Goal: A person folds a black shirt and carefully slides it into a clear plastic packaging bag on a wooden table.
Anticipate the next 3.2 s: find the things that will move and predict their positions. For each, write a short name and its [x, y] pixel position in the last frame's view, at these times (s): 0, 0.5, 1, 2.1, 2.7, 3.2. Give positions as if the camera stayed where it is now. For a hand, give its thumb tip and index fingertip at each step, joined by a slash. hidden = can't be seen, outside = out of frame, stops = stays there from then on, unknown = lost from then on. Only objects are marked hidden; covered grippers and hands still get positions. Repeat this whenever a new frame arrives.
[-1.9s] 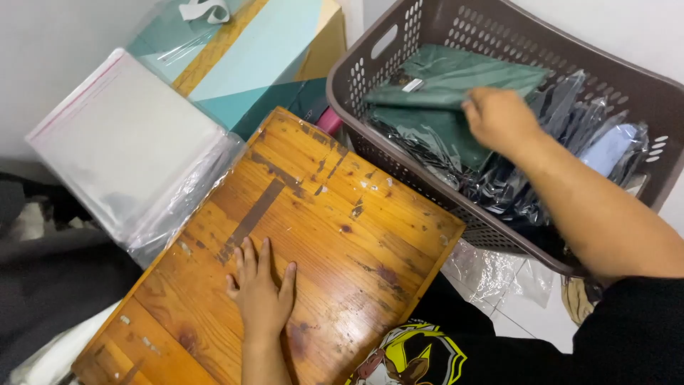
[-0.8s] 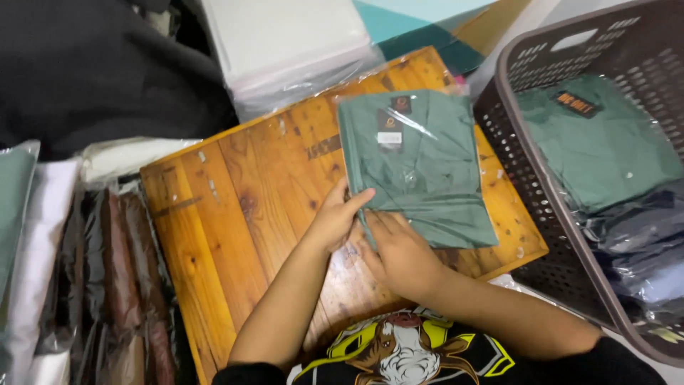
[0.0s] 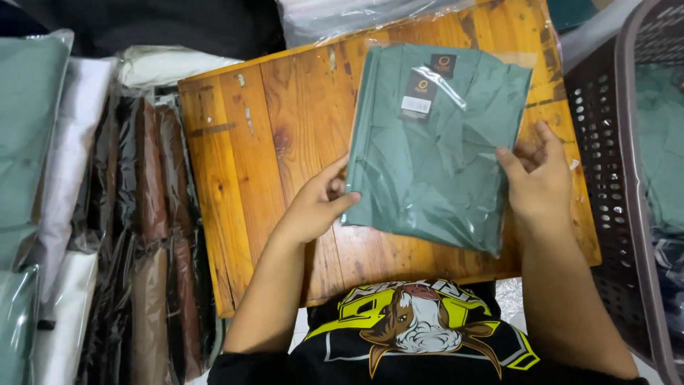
bagged green shirt with white barcode tag: [436, 144] [390, 145] [401, 163] [406, 166] stops
left hand: [357, 197]/[352, 150] [302, 168]/[300, 150] [325, 221]/[310, 232] [328, 191]/[322, 185] [334, 187]/[323, 182] [340, 191]/[329, 181]
right hand: [502, 149]/[541, 123] [504, 118]/[521, 112] [487, 119]/[522, 78] [477, 134]/[480, 121] [476, 133]/[480, 119] [469, 139]/[480, 114]

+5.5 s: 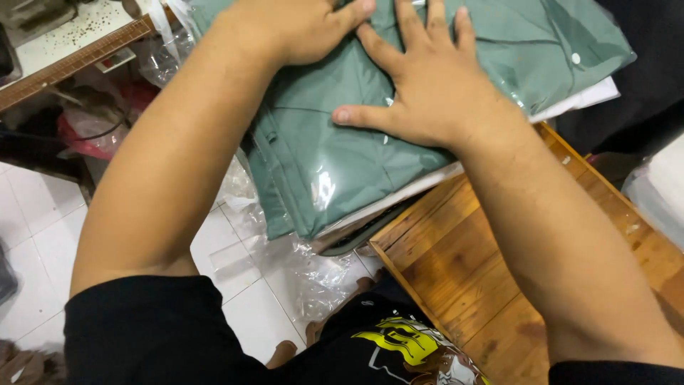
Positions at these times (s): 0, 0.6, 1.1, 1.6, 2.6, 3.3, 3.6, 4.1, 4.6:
bagged green shirt with white barcode tag: [331, 134] [335, 139] [332, 137] [312, 134] hidden hidden hidden hidden hidden
right hand: [334, 116]/[357, 21] [329, 116]/[352, 35] [330, 116]/[350, 38] [565, 164]/[566, 156] outside outside outside outside outside

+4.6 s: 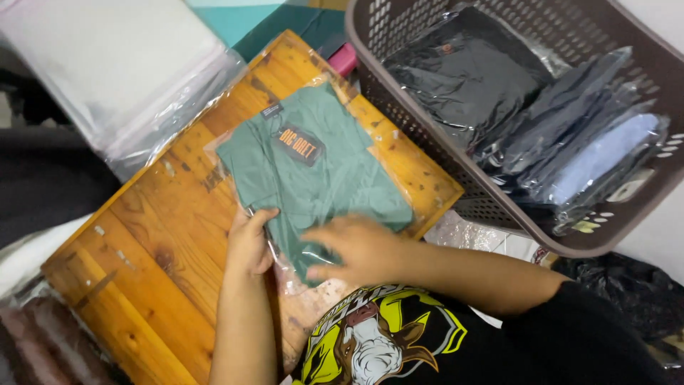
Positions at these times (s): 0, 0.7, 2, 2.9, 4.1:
bagged green shirt with orange-lettered tag: [315, 182] [294, 205] [268, 221] [270, 182] [266, 213]
left hand: [276, 210]/[262, 184] [236, 215]/[236, 208] [220, 238]/[198, 205] [219, 241]/[209, 218] [259, 283]/[252, 282]
right hand: [306, 275]/[300, 234] [398, 265]/[390, 259] [287, 130]/[283, 112] [301, 96]/[297, 82] [308, 213]/[315, 158]

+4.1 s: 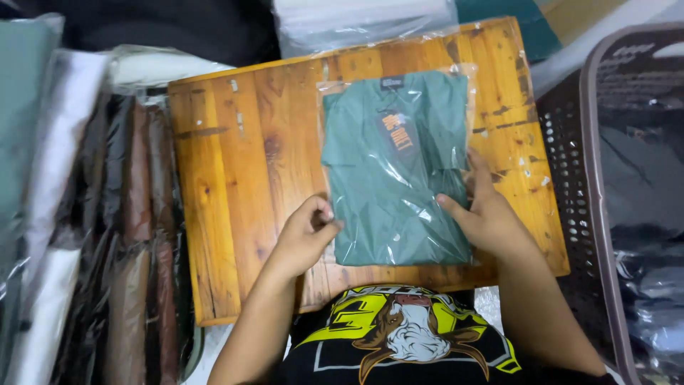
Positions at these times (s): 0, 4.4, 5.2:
bagged green shirt with orange-lettered tag: [398, 171] outside outside
left hand: [339, 223]/[333, 217] outside outside
right hand: [435, 197]/[468, 152] [9, 151]/outside [22, 87]/[114, 69]

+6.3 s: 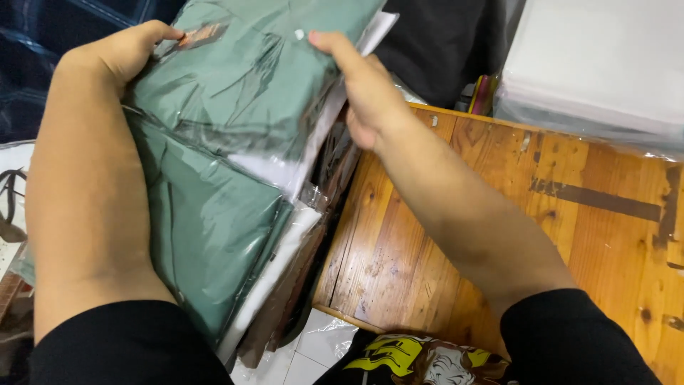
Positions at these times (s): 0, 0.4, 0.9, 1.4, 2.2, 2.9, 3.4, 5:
bagged green shirt with orange-lettered tag: [256, 70] [268, 63] [316, 65] [527, 121] [581, 252] [586, 252] [574, 259] [676, 263]
left hand: [182, 31]/[183, 69] [193, 30]/[207, 52] [234, 16]/[242, 15] [414, 39]/[392, 27] [584, 189]/[567, 148] [536, 265]/[490, 248] [531, 259]/[481, 240] [609, 254]/[581, 207]
right hand: [313, 38]/[305, 42] [349, 8]/[333, 15] [401, 60]/[405, 33] [612, 154]/[587, 142] outside [640, 283]/[636, 290] [641, 293]/[642, 280] outside

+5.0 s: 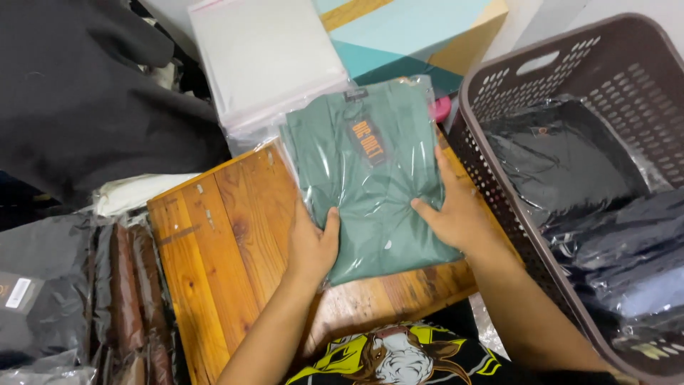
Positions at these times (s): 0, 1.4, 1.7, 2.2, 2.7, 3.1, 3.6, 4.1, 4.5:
bagged green shirt with orange-lettered tag: [372, 182] [382, 15] outside outside outside outside outside outside hidden
left hand: [333, 208]/[306, 185] [363, 28]/[318, 19] [371, 36]/[342, 13] [364, 80]/[376, 49] [364, 81]/[364, 40] [390, 155]/[387, 129] [390, 153]/[389, 131] [376, 153]/[377, 148] [292, 308]/[289, 289]

